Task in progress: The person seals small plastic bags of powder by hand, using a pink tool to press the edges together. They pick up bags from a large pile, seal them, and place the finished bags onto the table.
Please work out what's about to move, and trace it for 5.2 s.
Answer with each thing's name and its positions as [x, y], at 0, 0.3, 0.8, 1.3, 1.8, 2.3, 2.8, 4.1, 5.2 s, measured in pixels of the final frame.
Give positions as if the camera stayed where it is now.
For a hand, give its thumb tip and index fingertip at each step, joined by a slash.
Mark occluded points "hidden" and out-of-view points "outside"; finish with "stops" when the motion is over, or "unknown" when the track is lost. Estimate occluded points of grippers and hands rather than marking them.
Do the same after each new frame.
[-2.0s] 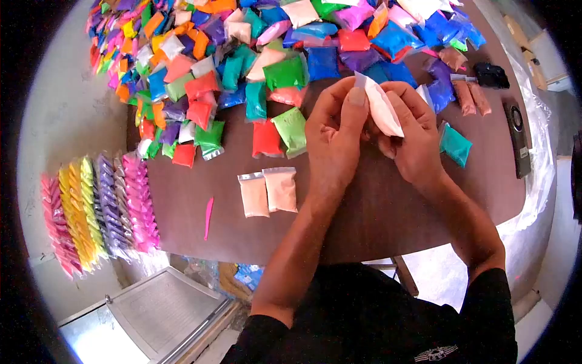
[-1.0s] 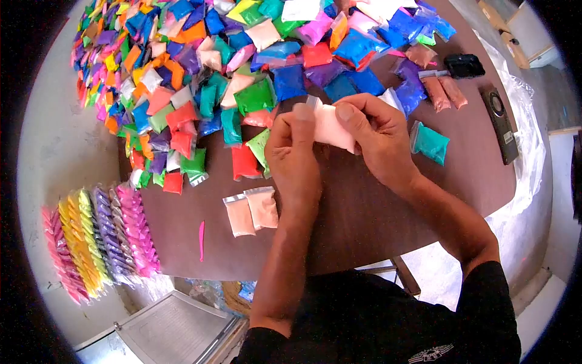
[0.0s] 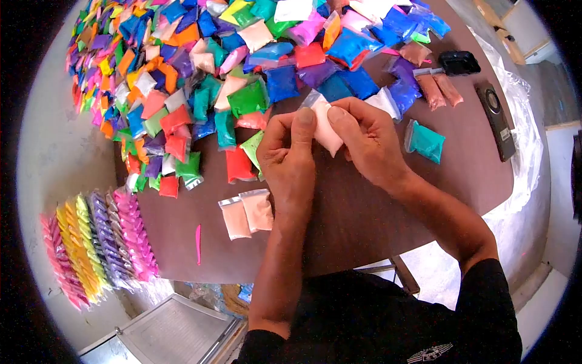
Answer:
peach powder bag: [325, 123] [326, 109] [332, 111] [332, 105] [339, 110] [349, 113] [333, 207] [343, 237] [344, 231]
left hand: [303, 111]/[310, 120] [319, 112]/[324, 120] [335, 116]/[331, 129] [342, 118]/[340, 123] [347, 126]/[347, 130] [347, 127]/[344, 134] [325, 217]/[323, 220] [339, 245]/[339, 237] [334, 238]/[335, 227]
right hand: [333, 110]/[325, 119] [339, 103]/[330, 110] [345, 102]/[334, 107] [348, 99]/[336, 103] [351, 98]/[338, 106] [359, 97]/[349, 102] [342, 190]/[337, 197] [356, 225]/[348, 223] [353, 225]/[349, 214]

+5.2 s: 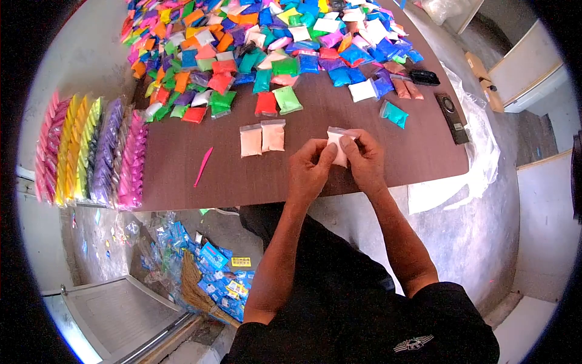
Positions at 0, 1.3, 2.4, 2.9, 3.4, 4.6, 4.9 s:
pink plastic tool: [203, 167] [203, 167] [203, 167] [203, 167] [203, 167] [216, 155] [327, 162]
left hand: [333, 146]/[332, 145] [324, 143]/[326, 144] [334, 146]/[333, 144] [336, 148]/[333, 144] [337, 147]/[332, 142] [219, 166]/[219, 163] [322, 169]/[320, 164]
right hand: [347, 138]/[344, 136] [338, 141]/[335, 142] [343, 138]/[338, 137] [344, 139]/[341, 132] [343, 137]/[345, 124] [341, 169]/[341, 154] [343, 171]/[343, 159]

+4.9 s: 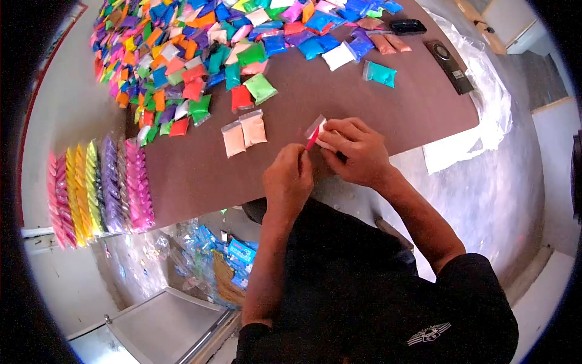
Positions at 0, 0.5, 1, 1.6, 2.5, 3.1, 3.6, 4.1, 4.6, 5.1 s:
pink plastic tool: [310, 144] [304, 136] [313, 121] [308, 136] [318, 122] [304, 137] [309, 140] [314, 143] [310, 142] [315, 145]
left hand: [305, 152]/[303, 148] [300, 140]/[295, 142] [310, 121]/[301, 127] [303, 142]/[298, 147] [316, 123]/[306, 129] [301, 142]/[295, 149] [303, 146]/[299, 151] [307, 147]/[304, 153] [305, 148]/[302, 154] [311, 152]/[308, 158]
right hand: [328, 150]/[325, 138] [327, 148]/[326, 139] [329, 147]/[328, 138] [332, 144]/[336, 140] [331, 144]/[336, 139] [332, 144]/[338, 140] [331, 142]/[338, 139] [332, 141]/[337, 139] [331, 142]/[333, 135] [338, 141]/[337, 134]

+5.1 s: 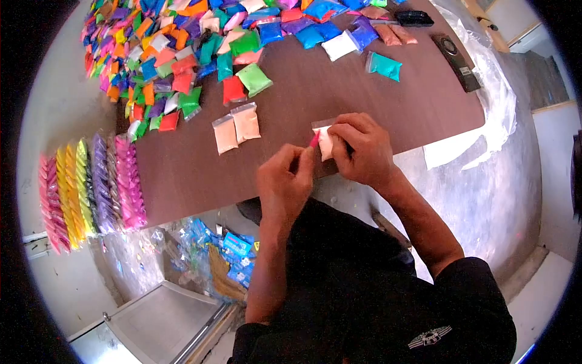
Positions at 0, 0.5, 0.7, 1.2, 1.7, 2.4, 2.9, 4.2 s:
peach powder bag: [326, 139] [324, 142] [323, 142] [322, 143] [320, 139] [322, 138] [321, 137] [239, 140]
pink plastic tool: [313, 144] [312, 148] [306, 151] [306, 149] [295, 150] [315, 140] [307, 140] [170, 169]
left hand: [309, 150]/[305, 157] [309, 156]/[305, 162] [303, 157]/[299, 162] [303, 155]/[298, 163] [295, 159]/[290, 167] [309, 147]/[303, 156] [305, 146]/[299, 153] [170, 175]/[173, 178]
right hand: [338, 139]/[337, 131] [334, 138]/[336, 134] [335, 137]/[336, 133] [333, 134]/[340, 135] [331, 134]/[343, 139] [330, 133]/[343, 137] [327, 133]/[341, 137] [253, 145]/[233, 139]

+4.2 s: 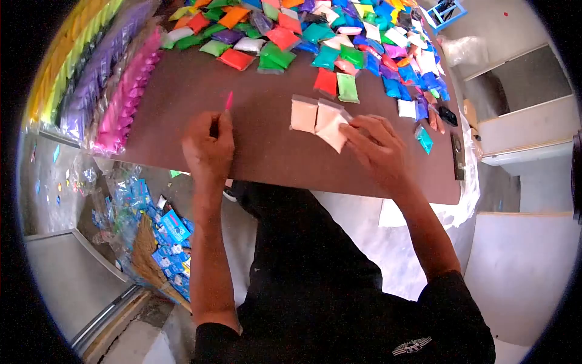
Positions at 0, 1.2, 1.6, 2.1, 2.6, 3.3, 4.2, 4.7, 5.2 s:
peach powder bag: [334, 131] [304, 114] stops
pink plastic tool: [227, 106] [224, 105] [223, 106] [225, 106] [224, 108] [237, 121] [253, 128] stops
peach powder bag: [337, 42] [337, 42] [336, 42] [335, 45] [363, 37] [383, 153] [377, 170] [379, 174] [380, 176]
left hand: [225, 113]/[221, 118] [222, 113]/[219, 118] [221, 112]/[217, 117] [222, 113]/[218, 118] [222, 114]/[217, 118] [227, 114]/[220, 117] [383, 171]/[379, 168] stops
right hand: [353, 144]/[346, 129] [351, 67]/[346, 56] [343, 44]/[350, 41] [346, 41]/[352, 40] [359, 37]/[370, 33] [394, 155]/[390, 148] [391, 165]/[388, 159] [393, 164]/[389, 162] [397, 163]/[393, 161]

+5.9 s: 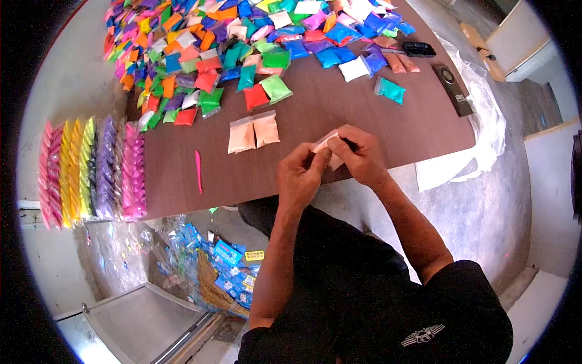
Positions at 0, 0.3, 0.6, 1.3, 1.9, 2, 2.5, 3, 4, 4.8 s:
peach powder bag: [330, 151] [330, 147] [330, 142] [323, 138] [324, 142] [326, 147] [328, 157] [328, 161] [327, 157] [325, 139]
right hand: [331, 144]/[329, 144] [336, 137]/[335, 138] [334, 141]/[335, 141] [332, 140]/[330, 135] [332, 144]/[333, 142] [331, 144]/[332, 141] [330, 146]/[329, 144] [330, 146]/[330, 143] [333, 142]/[332, 138] [337, 137]/[335, 133]

